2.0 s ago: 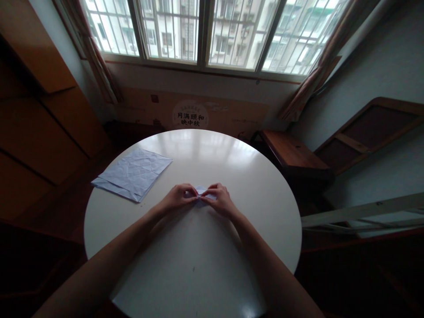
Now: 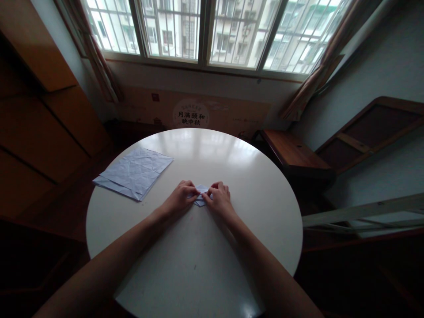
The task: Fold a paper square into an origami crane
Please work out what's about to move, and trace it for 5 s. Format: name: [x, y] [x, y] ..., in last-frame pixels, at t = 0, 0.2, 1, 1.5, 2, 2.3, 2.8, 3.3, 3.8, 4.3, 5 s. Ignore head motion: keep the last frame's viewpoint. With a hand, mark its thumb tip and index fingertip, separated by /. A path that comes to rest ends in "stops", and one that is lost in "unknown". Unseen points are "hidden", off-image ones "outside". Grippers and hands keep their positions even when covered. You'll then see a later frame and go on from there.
folded pale blue origami paper: [201, 194] [201, 195] [201, 194] [201, 195] [203, 196] [204, 195] [205, 196] [202, 187] stops
right hand: [202, 194]/[206, 197] [203, 194]/[206, 198] [203, 194]/[209, 197] [203, 195]/[209, 197] [205, 196]/[208, 196] [201, 205]/[198, 201] [210, 202]/[214, 205] [202, 199]/[199, 192] [200, 199]/[199, 194] [200, 201]/[199, 195] [211, 193]/[210, 195]

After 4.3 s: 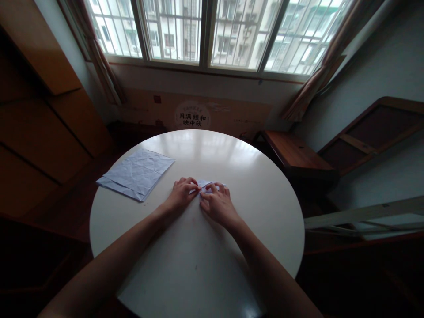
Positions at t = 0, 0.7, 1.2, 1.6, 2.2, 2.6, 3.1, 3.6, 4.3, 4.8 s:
folded pale blue origami paper: [203, 188] [205, 189] [203, 188] [205, 189] [203, 188] [198, 183] [200, 179] [205, 192] [202, 183] [206, 192]
left hand: [199, 193]/[201, 192] [192, 193]/[201, 190] [192, 194]/[201, 189] [191, 194]/[200, 191] [192, 194]/[196, 177] [187, 186]/[188, 184] [190, 182]/[192, 180] [197, 206]/[204, 198] [195, 186]/[194, 185] [199, 197]/[202, 197]
right hand: [202, 202]/[200, 196] [212, 194]/[212, 196] [200, 203]/[197, 195] [213, 191]/[213, 194] [216, 187]/[217, 178] [218, 185]/[218, 175] [219, 185]/[219, 172] [218, 190]/[212, 182] [212, 187]/[219, 169] [211, 194]/[210, 193]

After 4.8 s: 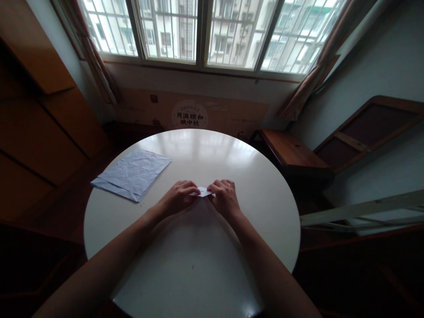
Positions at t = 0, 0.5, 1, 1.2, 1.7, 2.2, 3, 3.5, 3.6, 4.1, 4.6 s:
right hand: [208, 193]/[207, 192] [201, 204]/[198, 195] [199, 202]/[198, 198] [204, 196]/[196, 192] [207, 198]/[197, 194] [204, 201]/[194, 194] [200, 205]/[196, 197] [200, 202]/[197, 197] [201, 198]/[199, 197] [201, 194]/[203, 196] [201, 194]/[204, 196]

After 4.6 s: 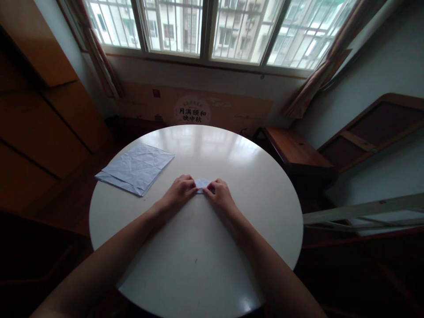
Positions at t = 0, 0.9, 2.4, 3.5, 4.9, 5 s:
left hand: [199, 189]/[197, 192] [197, 192]/[199, 192] [191, 188]/[199, 186] [194, 193]/[206, 188] [195, 191]/[195, 191] [194, 190]/[195, 190]
right hand: [204, 189]/[206, 192] [205, 188]/[207, 189] [209, 190]/[208, 188] [203, 202]/[200, 194] [202, 190]/[204, 193] [202, 190]/[205, 193]

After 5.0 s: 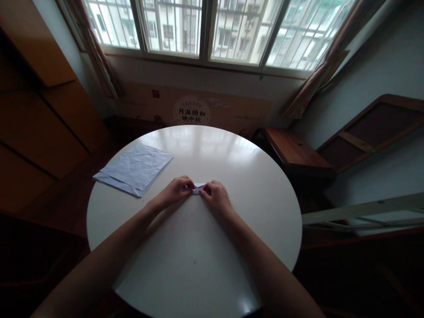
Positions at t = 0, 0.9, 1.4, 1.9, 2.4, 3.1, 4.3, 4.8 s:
folded pale blue origami paper: [198, 189] [199, 188] [202, 187] [197, 190] [196, 186] [198, 182] [206, 178] [197, 173]
left hand: [193, 191]/[194, 191] [192, 190]/[198, 188] [188, 189]/[198, 188] [194, 192]/[201, 190] [183, 179]/[187, 181] [195, 191]/[199, 192] [199, 184]/[195, 176] [197, 179]/[197, 177]
right hand: [201, 191]/[204, 194] [196, 199]/[193, 195] [207, 195]/[210, 199] [201, 197]/[198, 194] [202, 196]/[202, 191] [200, 194]/[199, 192] [212, 183]/[207, 182] [204, 185]/[200, 180]

